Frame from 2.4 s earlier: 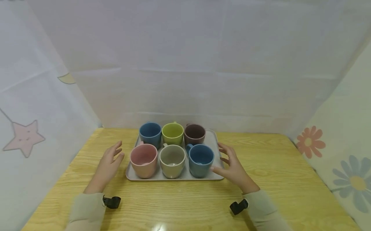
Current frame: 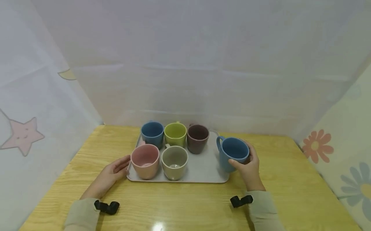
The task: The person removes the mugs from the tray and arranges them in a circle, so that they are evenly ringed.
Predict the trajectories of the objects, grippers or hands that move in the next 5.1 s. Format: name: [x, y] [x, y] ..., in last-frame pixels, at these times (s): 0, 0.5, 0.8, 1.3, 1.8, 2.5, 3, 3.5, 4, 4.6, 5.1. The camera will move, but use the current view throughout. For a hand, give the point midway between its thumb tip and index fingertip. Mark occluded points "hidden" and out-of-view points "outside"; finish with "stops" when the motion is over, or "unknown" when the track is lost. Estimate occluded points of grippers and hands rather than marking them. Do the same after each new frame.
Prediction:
blue mug: [234, 154] [253, 146] [260, 142] [265, 139] stops
right hand: [230, 150] [252, 141] [259, 136] [265, 133] [265, 134] [270, 136] [254, 135] [210, 137] [198, 133] stops

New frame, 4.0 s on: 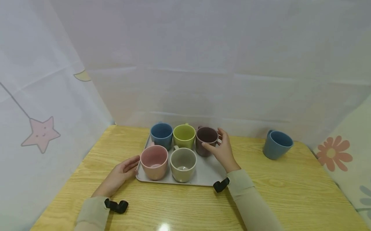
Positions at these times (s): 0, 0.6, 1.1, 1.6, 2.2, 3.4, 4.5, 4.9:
dark brown mug: [206, 141] [206, 141] [209, 142] [221, 143] [244, 142] [259, 146] stops
right hand: [206, 135] [204, 135] [207, 136] [220, 137] [243, 136] [259, 140] [259, 139] [255, 135]

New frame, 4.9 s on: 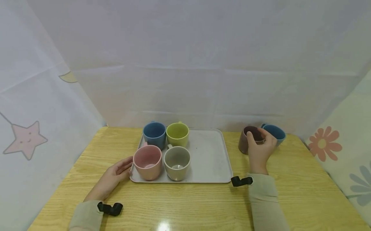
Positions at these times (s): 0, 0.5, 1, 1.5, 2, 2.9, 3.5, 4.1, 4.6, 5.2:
light gray mug: [177, 163] [177, 163] [177, 163] [177, 163] [177, 163] [184, 163] [199, 160] [228, 156] [242, 158] [249, 161]
right hand: [249, 130] [219, 132] [188, 149] [177, 158] [175, 159] [180, 158] [196, 153] [227, 150] [241, 153] [249, 155]

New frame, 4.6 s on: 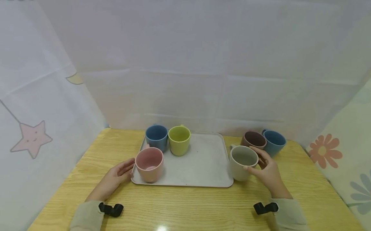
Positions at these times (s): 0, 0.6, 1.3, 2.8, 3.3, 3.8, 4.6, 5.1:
light gray mug: [243, 162] [250, 165] [253, 164] [256, 162] stops
right hand: [242, 157] [249, 159] [254, 159] [265, 155] [268, 150] [217, 150] [181, 139] [176, 136]

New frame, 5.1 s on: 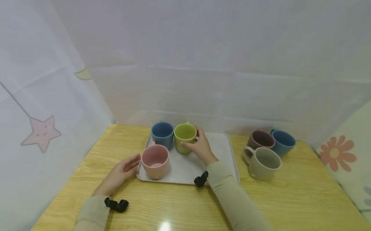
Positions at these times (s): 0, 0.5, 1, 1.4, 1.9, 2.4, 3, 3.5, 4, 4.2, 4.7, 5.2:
lime green mug: [185, 138] [185, 138] [190, 142] [200, 143] [216, 142] [243, 137] [280, 138] [306, 142] [313, 148] [313, 150] [310, 155] [307, 158]
right hand: [182, 134] [182, 134] [186, 137] [196, 138] [213, 138] [241, 134] [280, 133] [304, 137] [314, 143] [313, 145] [307, 149] [305, 153]

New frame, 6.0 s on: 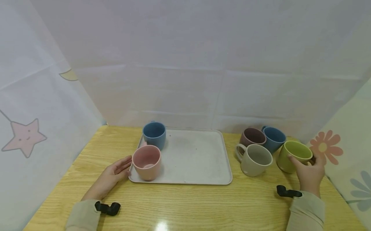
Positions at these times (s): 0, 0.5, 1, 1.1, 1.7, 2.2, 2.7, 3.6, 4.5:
pink mug: [147, 162] [147, 162] [147, 162] [147, 162] [147, 162] [147, 162] [147, 162] [147, 162] [155, 164]
right hand: [294, 151] [299, 153] [317, 145] [317, 142] [262, 131] [205, 147] [163, 154] [143, 158] [149, 159]

